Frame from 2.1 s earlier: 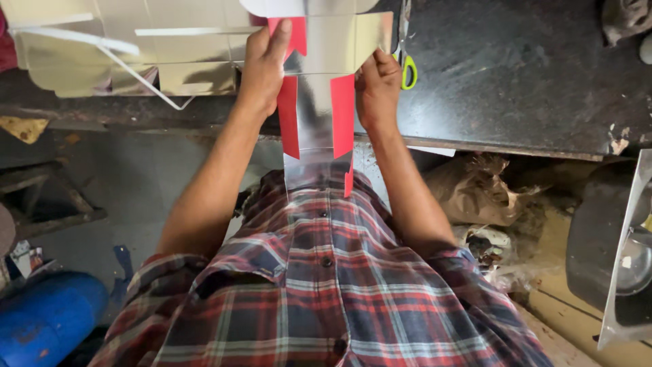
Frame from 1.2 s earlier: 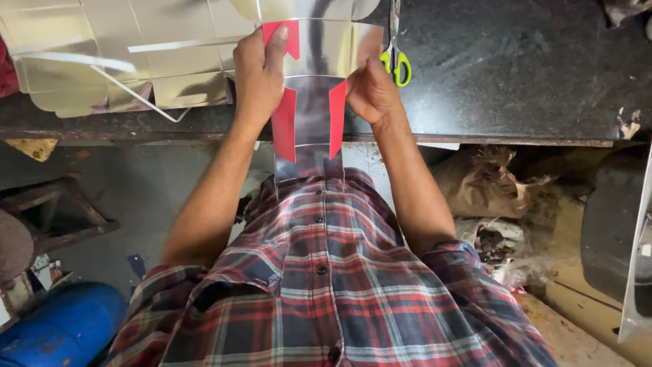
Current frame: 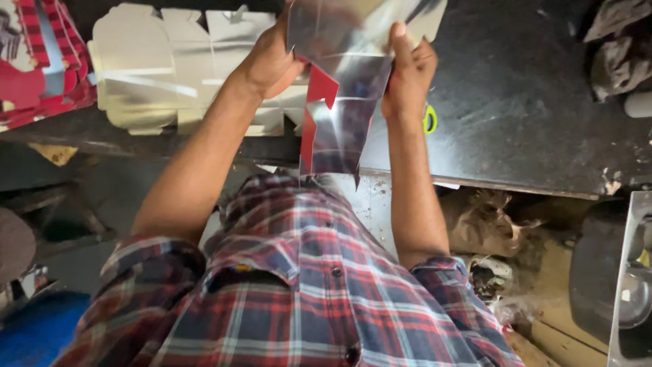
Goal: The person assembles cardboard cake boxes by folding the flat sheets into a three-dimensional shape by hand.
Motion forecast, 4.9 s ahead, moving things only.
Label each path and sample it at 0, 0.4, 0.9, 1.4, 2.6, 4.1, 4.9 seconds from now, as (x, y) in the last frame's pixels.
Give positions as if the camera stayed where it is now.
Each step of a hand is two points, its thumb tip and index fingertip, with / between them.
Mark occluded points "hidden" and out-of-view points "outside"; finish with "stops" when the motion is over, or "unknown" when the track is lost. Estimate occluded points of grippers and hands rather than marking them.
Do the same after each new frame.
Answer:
red and silver cake box sheet: (344, 69) (346, 64) (347, 58) (336, 52) (347, 61) (350, 45) (341, 51)
left hand: (297, 10)/(328, 12) (318, 15)/(337, 11) outside outside/(321, 3) outside/(322, 10) (327, 20)/(319, 3) outside
right hand: (401, 23)/(391, 34) (403, 21)/(391, 27) (406, 23)/(393, 22) (385, 33)/(411, 11) (397, 7)/(387, 18) (416, 16)/(410, 14) (386, 49)/(397, 21)

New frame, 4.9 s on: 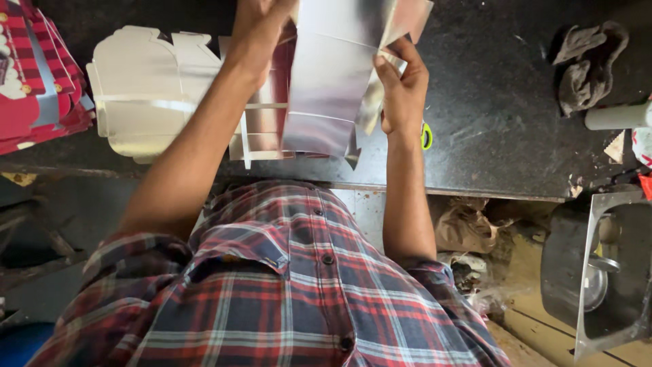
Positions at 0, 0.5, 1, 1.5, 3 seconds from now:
red and silver cake box sheet: (334, 56) (340, 79) (347, 97) (345, 68) (308, 65)
left hand: (299, 3)/outside (302, 49)/(304, 33) (292, 39)/(308, 22) (310, 56)/(301, 28) (255, 50)/(256, 34)
right hand: (377, 57)/(387, 32) (389, 73)/(391, 43) (393, 65)/(393, 57) (435, 11)/outside (361, 55)/(361, 42)

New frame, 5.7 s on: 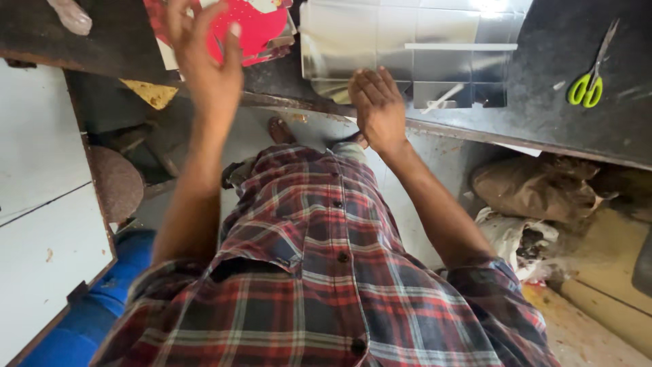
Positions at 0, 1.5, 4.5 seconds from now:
red and silver cake box sheet: (239, 25) (365, 73) (365, 73)
red and silver cake box sheet: (407, 49) (532, 94) (459, 71)
left hand: (232, 32)/(219, 9) (538, 36)/(541, 15) (452, 68)/(460, 17)
right hand: (359, 94)/(354, 81) (611, 14)/(640, 23) (487, 94)/(509, 49)

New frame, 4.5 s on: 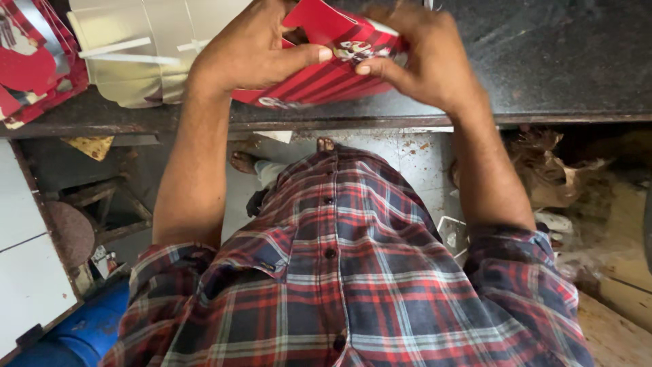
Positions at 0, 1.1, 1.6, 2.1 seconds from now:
red and silver cake box sheet: (321, 59) (336, 43) (318, 58) (332, 13)
left hand: (323, 58)/(318, 9) (322, 6)/(321, 1) outside (331, 45)/(330, 8)
right hand: (362, 77)/(378, 30) outside (339, 68)/outside (353, 36)/outside

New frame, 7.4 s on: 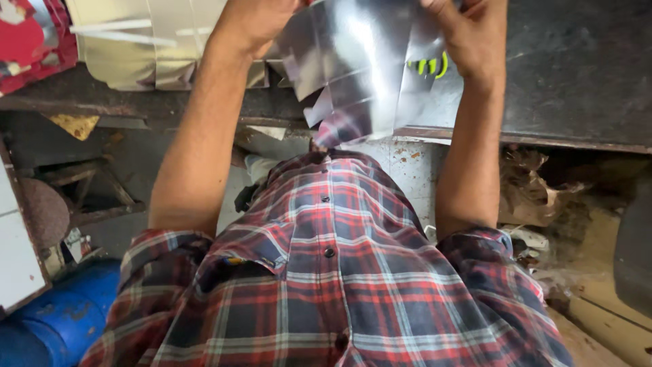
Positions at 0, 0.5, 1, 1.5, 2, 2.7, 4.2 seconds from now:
red and silver cake box sheet: (362, 56) (357, 53) (352, 51) (347, 39) (362, 31) (371, 36) (357, 28)

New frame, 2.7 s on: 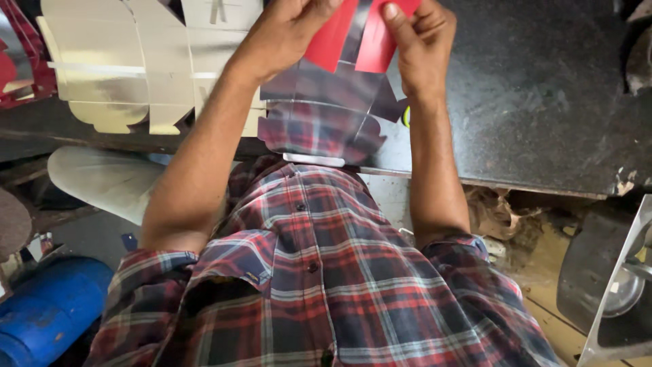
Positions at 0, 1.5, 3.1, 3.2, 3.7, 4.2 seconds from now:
red and silver cake box sheet: (341, 71) (329, 61) (323, 55) (319, 47) (333, 45) (321, 48)
left hand: outside/(316, 16) (276, 7)/(309, 11) outside outside (303, 18)/(301, 25) (297, 9)/(306, 19)
right hand: (384, 6)/(382, 13) (374, 39)/(371, 34) (373, 40)/(369, 16) (365, 35)/(365, 20) (367, 34)/(367, 25) (343, 41)/outside

